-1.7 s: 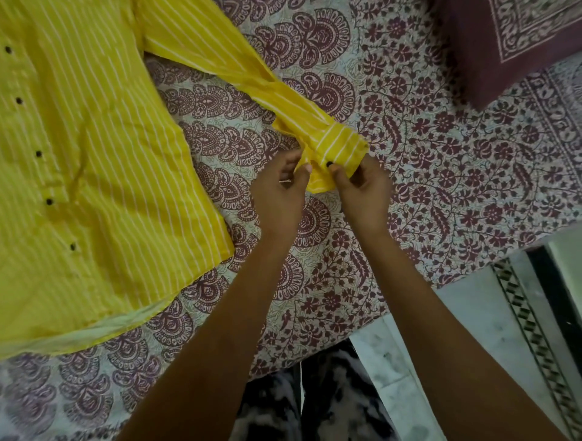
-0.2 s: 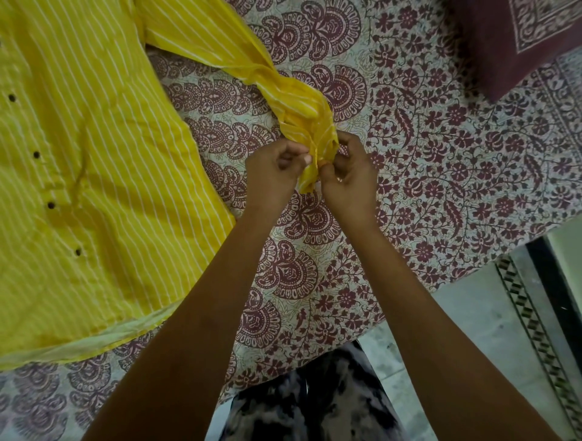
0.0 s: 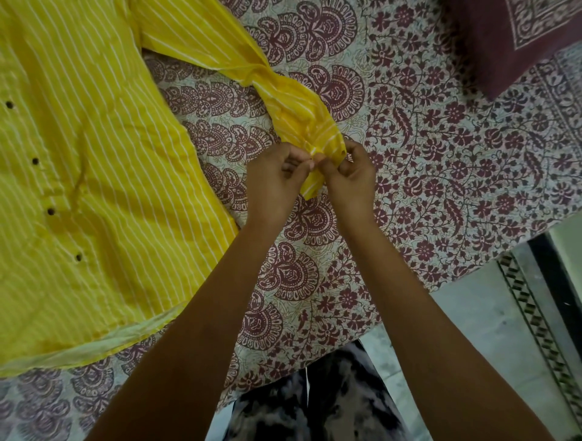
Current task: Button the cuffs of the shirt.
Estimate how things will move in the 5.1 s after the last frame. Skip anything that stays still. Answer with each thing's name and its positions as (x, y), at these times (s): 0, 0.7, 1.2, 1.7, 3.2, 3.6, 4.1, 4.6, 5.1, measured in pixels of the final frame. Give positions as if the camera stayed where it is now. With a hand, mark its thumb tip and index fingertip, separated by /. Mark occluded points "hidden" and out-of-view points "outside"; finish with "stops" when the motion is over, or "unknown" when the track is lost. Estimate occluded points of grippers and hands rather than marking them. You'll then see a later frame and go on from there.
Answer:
yellow striped shirt: (82, 164) (78, 165) (80, 164) (89, 163) (58, 151) (58, 151) (58, 151) (58, 151) (47, 169)
left hand: (309, 158)/(307, 158) (310, 165)/(315, 167) (311, 156)/(307, 143) (320, 180)/(309, 189) outside outside outside outside outside
right hand: (316, 156)/(328, 143) (319, 166)/(320, 160) (345, 181)/(328, 171) (362, 174)/(370, 182) outside outside outside outside outside

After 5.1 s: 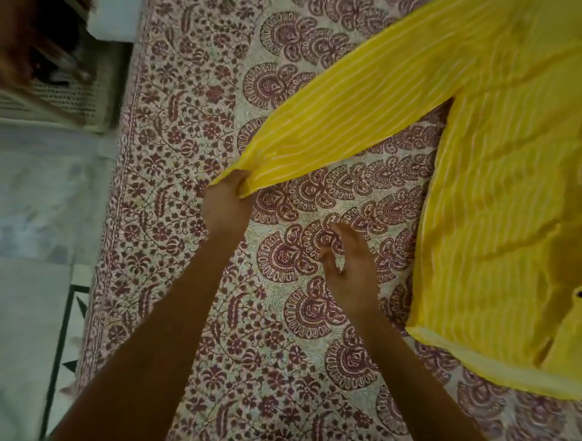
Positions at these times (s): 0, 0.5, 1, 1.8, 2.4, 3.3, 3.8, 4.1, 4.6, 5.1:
yellow striped shirt: (509, 182) (509, 193) (509, 207) (500, 224) (498, 228) (506, 230) (505, 235) (509, 238) (532, 227) (512, 207)
left hand: (248, 188)/(248, 171) (281, 218)/(277, 209) (285, 243)/(273, 218) (298, 246)/(296, 245) (322, 246)/(320, 245) (337, 252)/(337, 250) (340, 257)/(346, 255) (335, 253)/(342, 258) (318, 244)/(304, 234) (283, 227)/(294, 232)
right hand: (326, 245)/(329, 225) (329, 239)/(336, 232) (322, 248)/(330, 250) (314, 263)/(336, 238) (336, 251)/(329, 247) (355, 260)/(343, 250) (345, 254)/(345, 253) (348, 258)/(344, 266) (348, 257)/(341, 257) (323, 228)/(306, 231)

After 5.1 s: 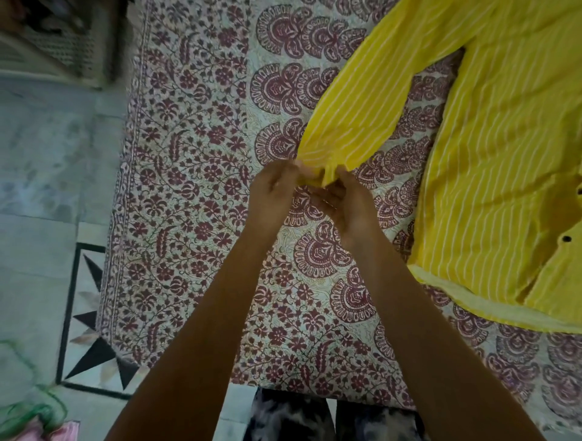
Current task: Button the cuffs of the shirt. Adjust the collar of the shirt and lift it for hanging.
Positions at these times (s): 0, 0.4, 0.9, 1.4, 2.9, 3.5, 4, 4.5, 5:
yellow striped shirt: (514, 150) (514, 155) (522, 138) outside (565, 107) outside outside outside outside
left hand: (301, 161)/(309, 170) (305, 174)/(294, 165) (257, 184)/(252, 181) (382, 172)/(373, 152) outside outside outside outside outside
right hand: (336, 168)/(320, 171) (335, 170)/(326, 181) (293, 193)/(305, 195) (461, 179)/(462, 165) outside outside outside outside outside

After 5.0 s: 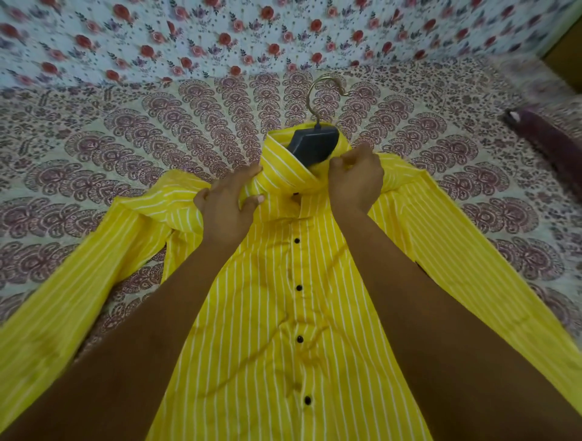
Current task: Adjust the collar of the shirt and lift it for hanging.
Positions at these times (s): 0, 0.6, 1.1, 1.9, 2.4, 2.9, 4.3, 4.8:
yellow striped shirt: (298, 314) (300, 329) (302, 334) stops
black hanger with metal hook: (314, 144) (330, 157) (333, 161) (323, 167) (327, 167) (332, 175) (319, 222) (322, 228)
left hand: (266, 190)/(260, 166) (279, 210)/(272, 181) (279, 211)/(271, 182) (271, 215)/(263, 186) (272, 213)/(264, 185) (271, 214)/(267, 185) (294, 178)/(282, 196) (294, 203)/(302, 202)
right hand: (343, 158)/(350, 154) (345, 174)/(355, 179) (375, 183)/(378, 184) (367, 209)/(369, 194) (375, 181)/(360, 188) (365, 170)/(362, 175) (335, 240)/(339, 216) (335, 243)/(341, 213)

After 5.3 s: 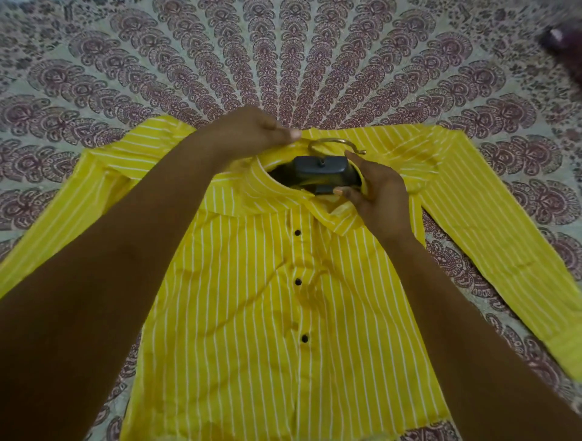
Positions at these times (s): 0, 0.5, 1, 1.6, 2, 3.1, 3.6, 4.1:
black hanger with metal hook: (320, 170) (320, 177) (317, 155) (317, 143) (318, 140) (326, 131) hidden hidden
left hand: (303, 129)/(296, 136) (314, 141)/(303, 147) (238, 183)/(240, 181) (262, 220)/(266, 217) (274, 213)/(276, 216) (291, 158)/(279, 145) unknown
right hand: (335, 187)/(344, 153) (334, 191)/(347, 157) (337, 176)/(349, 138) (334, 168)/(349, 131) (334, 165)/(348, 131) (343, 161)/(359, 134) unknown

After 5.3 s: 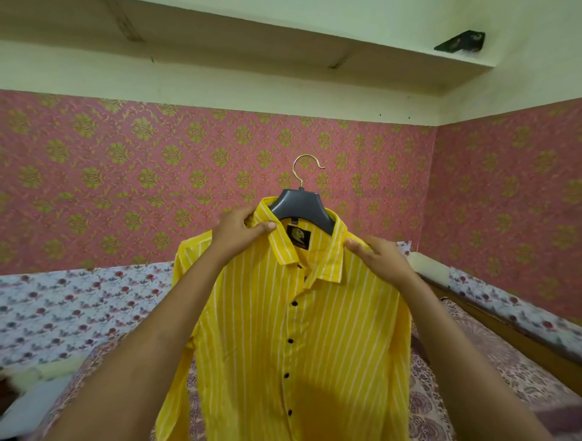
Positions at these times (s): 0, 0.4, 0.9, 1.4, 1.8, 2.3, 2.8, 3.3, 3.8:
yellow striped shirt: (291, 341) (316, 341) (339, 340) (336, 339) (330, 347) (330, 349) (327, 349) (335, 347) (335, 341)
black hanger with metal hook: (301, 206) (315, 205) (326, 212) (336, 206) (330, 212) (325, 216) (337, 216) (348, 215) (349, 208)
left hand: (277, 221)/(264, 220) (258, 231)/(266, 227) (250, 244)/(250, 247) (242, 261)/(241, 256) (210, 251)/(219, 250) (306, 249)/(295, 235) (317, 244)/(301, 233) (294, 222)/(274, 236) (306, 258)/(301, 255)
right hand: (347, 241)/(363, 258) (362, 233)/(384, 250) (377, 239)/(400, 250) (381, 236)/(402, 242) (378, 242)/(400, 254) (375, 243)/(398, 256) (363, 248)/(365, 234) (367, 242)/(390, 255) (366, 235)/(387, 250)

